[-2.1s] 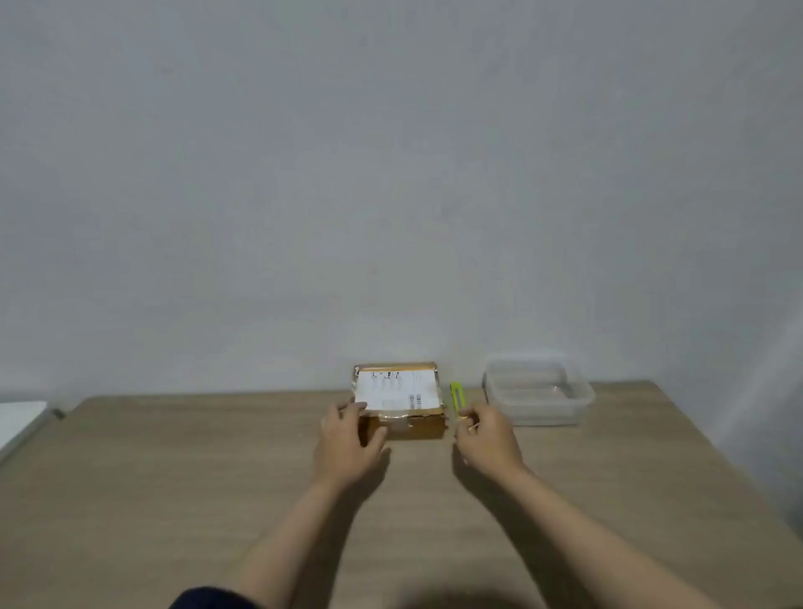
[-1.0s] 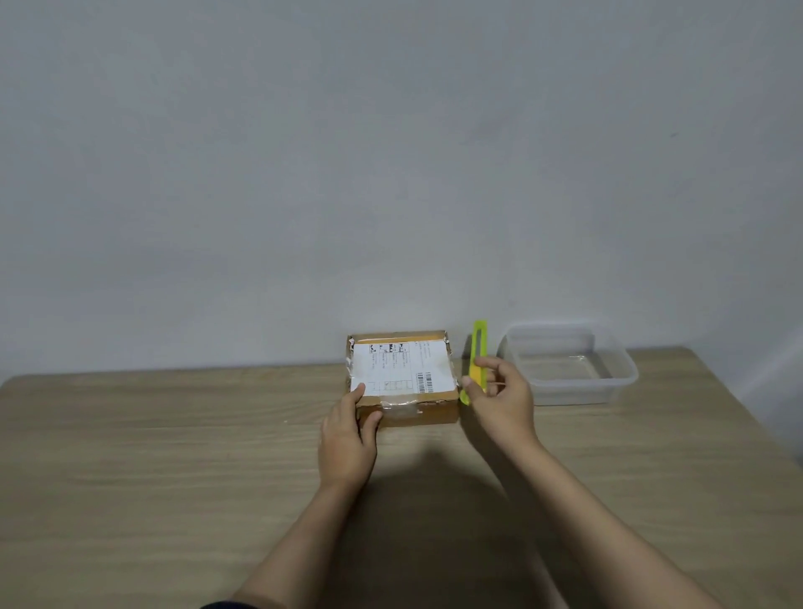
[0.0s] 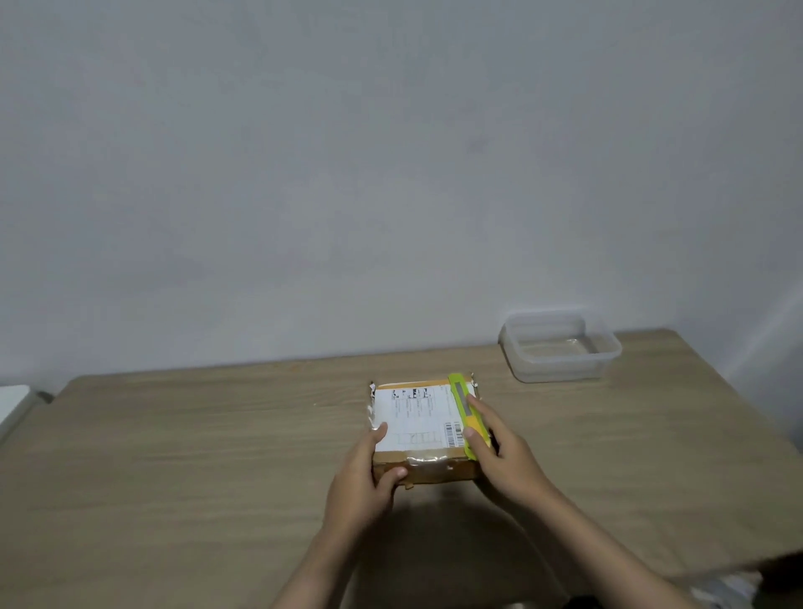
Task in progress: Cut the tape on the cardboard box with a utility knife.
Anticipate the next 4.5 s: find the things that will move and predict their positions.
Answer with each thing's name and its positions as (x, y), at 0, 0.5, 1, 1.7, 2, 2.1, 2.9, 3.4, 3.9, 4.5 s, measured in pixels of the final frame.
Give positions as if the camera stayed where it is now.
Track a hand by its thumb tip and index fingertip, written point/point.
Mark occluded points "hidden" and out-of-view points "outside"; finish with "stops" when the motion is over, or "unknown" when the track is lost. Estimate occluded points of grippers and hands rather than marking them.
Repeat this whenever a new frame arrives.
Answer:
cardboard box with white label: (424, 429) (434, 478) (439, 479) (439, 478) (438, 479) (438, 479) (439, 480) (456, 490) (482, 509) (500, 508)
green and yellow utility knife: (468, 414) (507, 458) (531, 465) (524, 462) (518, 468) (516, 467) (537, 496) (564, 480) (564, 482) (582, 485)
left hand: (401, 470)/(385, 425) (430, 562)/(394, 481) (457, 516)/(401, 447) (456, 516)/(400, 451) (458, 516)/(400, 451) (458, 516)/(400, 451) (457, 512)/(398, 449) (449, 517)/(414, 487) (473, 593)/(454, 523) (503, 585)/(466, 501)
right hand: (467, 429)/(468, 394) (515, 485)/(499, 444) (531, 474)/(526, 457) (532, 475)/(519, 451) (531, 479)/(516, 470) (528, 480)/(518, 474) (549, 505)/(534, 490) (573, 490)/(555, 468) (573, 492)/(558, 465) (587, 494)/(574, 466)

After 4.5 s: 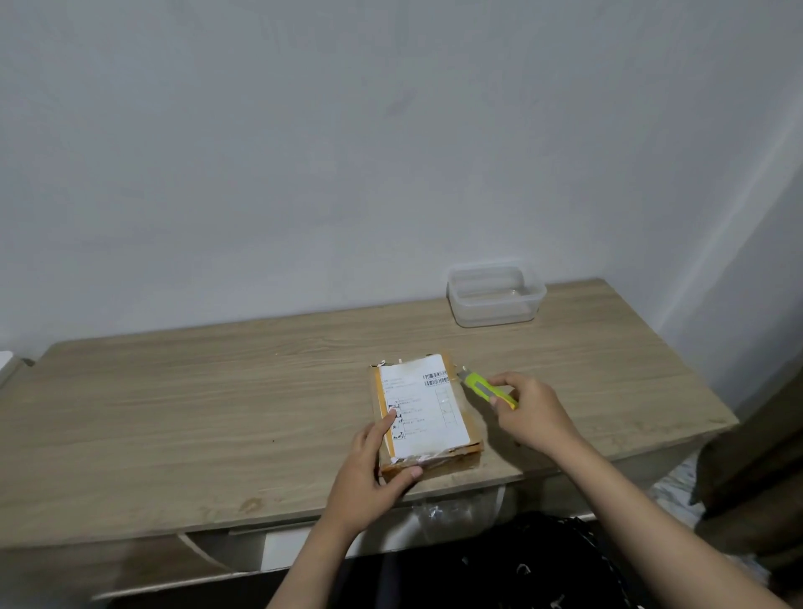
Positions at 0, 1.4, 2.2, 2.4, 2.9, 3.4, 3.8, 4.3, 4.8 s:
cardboard box with white label: (424, 414) (426, 415) (431, 418) (435, 423) stops
green and yellow utility knife: (489, 390) (507, 411) (511, 408) (513, 405) (525, 415) (519, 416) (514, 414) (511, 427) (512, 439)
left hand: (419, 467)/(395, 410) (423, 467)/(397, 413) (398, 436)/(387, 393) (412, 454)/(383, 397) (423, 461)/(385, 399) (425, 459)/(389, 403) stops
right hand: (492, 396)/(485, 377) (514, 414)/(504, 401) (516, 417)/(505, 399) (517, 413)/(508, 393) (529, 424)/(521, 403) (525, 420)/(517, 404) (522, 420)/(516, 410) (518, 437)/(514, 426) (519, 449)/(515, 437)

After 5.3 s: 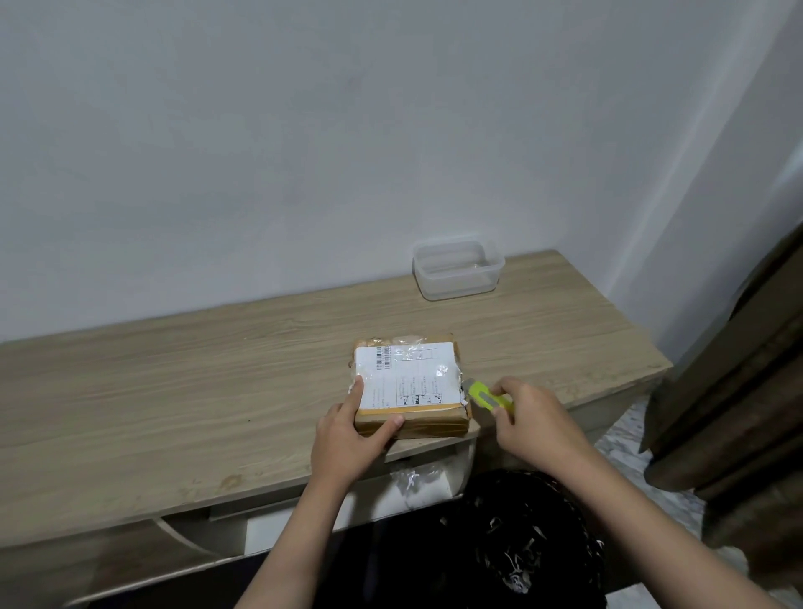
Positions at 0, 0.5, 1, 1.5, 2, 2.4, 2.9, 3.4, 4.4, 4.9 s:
cardboard box with white label: (409, 385) (410, 386) (410, 386) (412, 384) (410, 385) (405, 384) (384, 368) (351, 360) (325, 349) (324, 344)
green and yellow utility knife: (489, 401) (483, 389) (489, 391) (478, 380) (484, 401) (495, 380) (474, 379) (453, 371) (407, 309) (381, 289)
left hand: (398, 415)/(359, 376) (398, 416)/(358, 375) (397, 416)/(358, 377) (399, 416)/(359, 374) (400, 414)/(359, 373) (385, 414)/(356, 372) (441, 410)/(371, 373) (316, 397)/(290, 383) (298, 392)/(285, 364) (300, 385)/(287, 361)
right hand: (496, 406)/(489, 391) (490, 396)/(485, 389) (493, 396)/(489, 382) (484, 388)/(480, 379) (490, 404)/(487, 397) (501, 385)/(494, 372) (482, 391)/(468, 366) (467, 382)/(452, 359) (409, 314)/(411, 306) (387, 300)/(392, 296)

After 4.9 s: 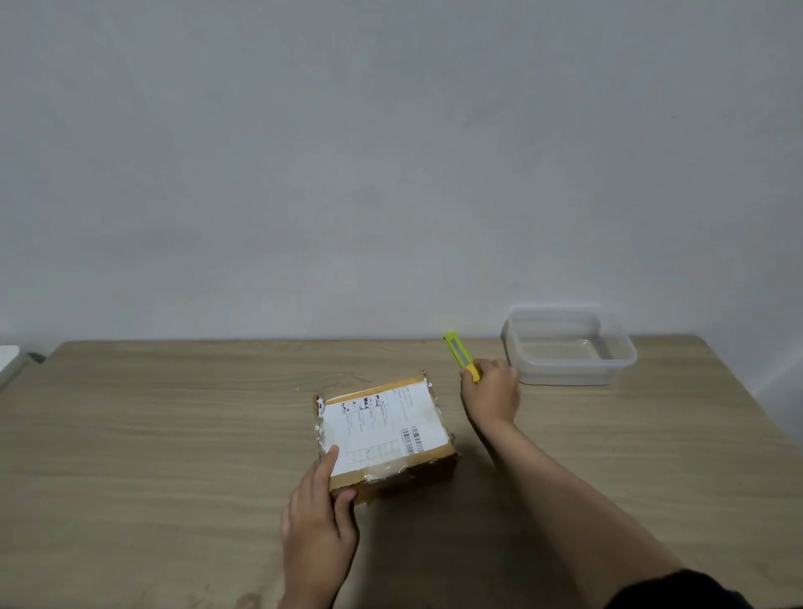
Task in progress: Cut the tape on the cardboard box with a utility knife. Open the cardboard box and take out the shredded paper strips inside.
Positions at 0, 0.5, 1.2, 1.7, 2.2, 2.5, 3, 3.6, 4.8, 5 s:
cardboard box with white label: (386, 436) (385, 436) (388, 455) (403, 525) (405, 513) (402, 522) (392, 505) stops
green and yellow utility knife: (463, 358) (486, 365) stops
bunch of white shredded paper: hidden hidden hidden (397, 523) (397, 523) (397, 523) (403, 493) (407, 498) (385, 455) (389, 435)
left hand: (349, 492)/(338, 450) (350, 492)/(339, 450) (339, 502)/(318, 453) (340, 567)/(328, 507) (343, 566)/(328, 506) (352, 559)/(329, 488) (389, 536)/(382, 447) (403, 538)/(395, 458) (369, 513)/(373, 415) (370, 492)/(372, 395)
right hand: (468, 373)/(473, 366) (479, 381)/(487, 377) (424, 474)/(440, 435) (460, 494)/(477, 459) (437, 458)/(453, 416) (430, 508)/(454, 439) (407, 549)/(430, 455) (414, 552)/(418, 463) (382, 499)/(398, 407) (400, 473)/(406, 389)

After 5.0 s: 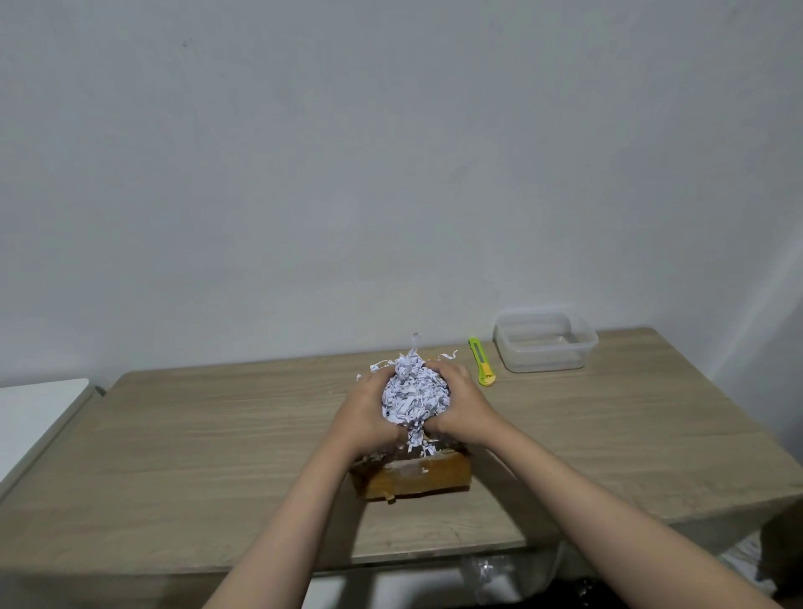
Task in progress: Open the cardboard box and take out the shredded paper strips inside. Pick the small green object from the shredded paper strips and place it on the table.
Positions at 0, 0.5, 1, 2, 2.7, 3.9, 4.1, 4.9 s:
bunch of white shredded paper: (415, 394) (430, 385) (537, 383) (566, 429) stops
left hand: (406, 433)/(400, 369) (423, 426)/(420, 366) (531, 416)/(523, 360) (570, 440)/(560, 405) (530, 434)/(523, 408) (537, 476)/(515, 439) (536, 473)/(514, 436) (533, 471)/(512, 437)
right hand: (426, 424)/(423, 365) (445, 418)/(435, 361) (556, 417)/(541, 362) (582, 428)/(573, 407) (617, 420)/(602, 414) (557, 449)/(547, 449) (577, 454)/(566, 448) (561, 447)/(556, 442)

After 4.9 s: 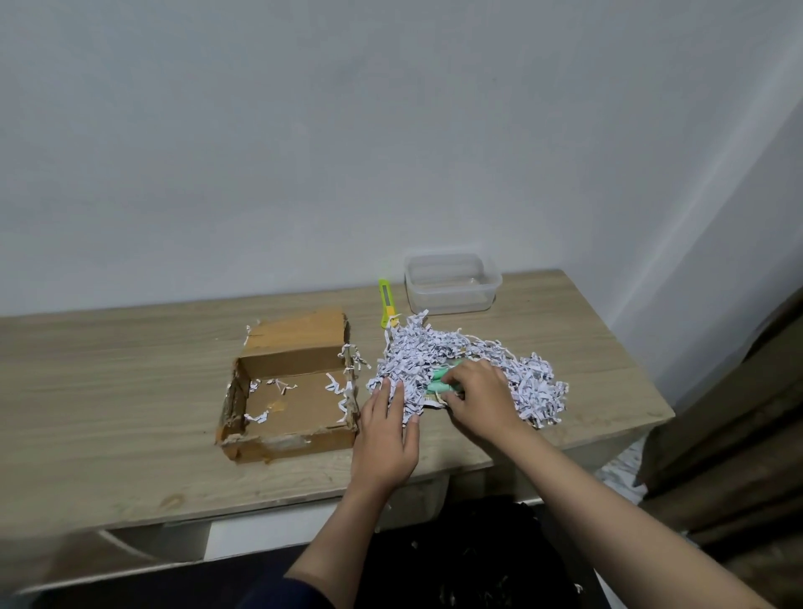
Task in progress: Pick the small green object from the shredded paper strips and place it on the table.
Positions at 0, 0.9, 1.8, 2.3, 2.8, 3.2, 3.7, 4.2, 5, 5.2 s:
small mint-green stapler-like object: (442, 385) (457, 373) (462, 267) (501, 310) (511, 311) (523, 313) stops
small mint-green stapler-like object: (442, 373) (442, 373) (442, 373) (442, 373) (442, 373) (442, 373) (442, 373) (453, 371) (459, 347) (461, 334)
left hand: (414, 414)/(400, 381) (412, 411)/(399, 379) (415, 409)/(385, 371) (420, 411)/(388, 370) (421, 411)/(398, 369) (419, 411)/(406, 371) (417, 411)/(404, 370) stops
right hand: (446, 389)/(443, 384) (458, 391)/(453, 362) (457, 287)/(461, 264) (501, 326)/(495, 313) (484, 332)/(479, 325) (467, 371)/(465, 368) (463, 356)/(461, 350) (455, 379)/(459, 363) (456, 358)/(458, 325) (459, 356)/(465, 312)

